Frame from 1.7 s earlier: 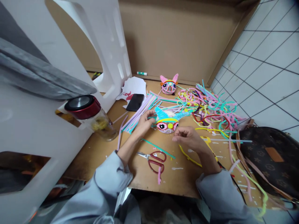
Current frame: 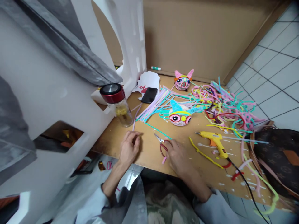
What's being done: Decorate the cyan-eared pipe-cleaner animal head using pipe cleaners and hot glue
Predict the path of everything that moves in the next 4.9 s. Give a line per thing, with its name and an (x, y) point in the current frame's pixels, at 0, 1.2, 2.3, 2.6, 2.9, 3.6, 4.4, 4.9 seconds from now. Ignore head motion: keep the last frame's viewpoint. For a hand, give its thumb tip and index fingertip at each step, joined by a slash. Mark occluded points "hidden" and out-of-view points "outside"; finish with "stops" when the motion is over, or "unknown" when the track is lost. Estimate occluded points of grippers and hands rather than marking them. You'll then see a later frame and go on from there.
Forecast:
black smartphone: (149, 95) (151, 94) (152, 106) (152, 111) (152, 112) (151, 114) stops
left hand: (137, 137)/(140, 135) (154, 102)/(147, 94) unknown
right hand: (167, 150)/(163, 144) (165, 143)/(160, 144) (164, 143)/(161, 143) (169, 144)/(164, 145) (170, 144)/(165, 145) (190, 128)/(193, 120) (183, 118)/(187, 115) (184, 117)/(188, 114)

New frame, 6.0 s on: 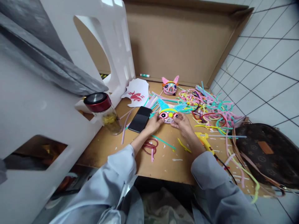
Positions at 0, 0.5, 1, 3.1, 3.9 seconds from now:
right hand: (172, 117)/(177, 113) (172, 116)/(176, 111) (173, 119)/(177, 113) (168, 118)/(177, 111) (202, 159)/(199, 155)

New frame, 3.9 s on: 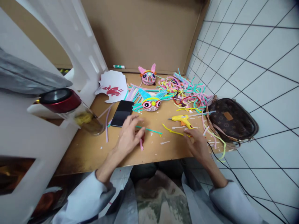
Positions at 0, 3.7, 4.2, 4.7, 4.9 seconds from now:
left hand: (145, 128)/(145, 122) (154, 110)/(144, 99) (155, 111)/(144, 97) unknown
right hand: (185, 135)/(182, 133) (152, 111)/(160, 100) (158, 117)/(162, 107) (137, 147)/(135, 140) (141, 147)/(137, 143)

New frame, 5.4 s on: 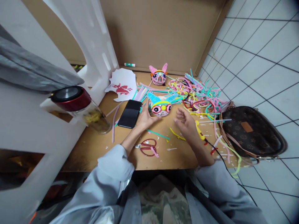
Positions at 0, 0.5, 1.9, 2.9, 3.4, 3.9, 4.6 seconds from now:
yellow pipe cleaner: (179, 137) (179, 137) (179, 137) (179, 137) (172, 134) (162, 129) (164, 130)
left hand: (161, 118)/(150, 99) (165, 116)/(157, 103) unknown
right hand: (173, 119)/(176, 108) (164, 113)/(167, 102) (163, 111)/(170, 100) (177, 118)/(175, 114) (177, 135)/(174, 135) (164, 128)/(164, 131) (167, 129)/(165, 132)

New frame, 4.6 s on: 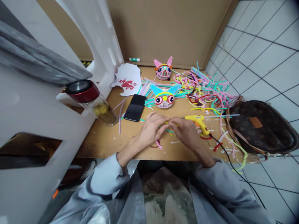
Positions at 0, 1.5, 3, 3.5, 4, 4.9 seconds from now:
yellow pipe cleaner: (168, 123) hidden (185, 123) (185, 123) (168, 114) (164, 89)
left hand: (167, 124)/(168, 120) (142, 114)/(129, 101) unknown
right hand: (171, 123)/(169, 126) (159, 116)/(155, 112) (139, 97)/(138, 97) (179, 86)/(176, 90) (174, 117)/(171, 117) (171, 94)/(167, 98)

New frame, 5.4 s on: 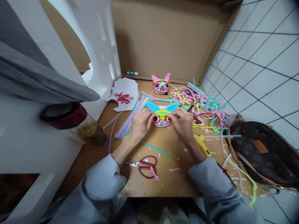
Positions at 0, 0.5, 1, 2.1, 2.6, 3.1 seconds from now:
yellow pipe cleaner: (162, 114) (162, 112) (159, 115) (158, 135) stops
left hand: (154, 114)/(156, 116) (154, 114)/(155, 116) (155, 116)/(156, 119) (156, 124)/(155, 125) stops
right hand: (169, 114)/(169, 119) (169, 113)/(167, 118) (169, 119)/(166, 120) (163, 139)/(165, 135) stops

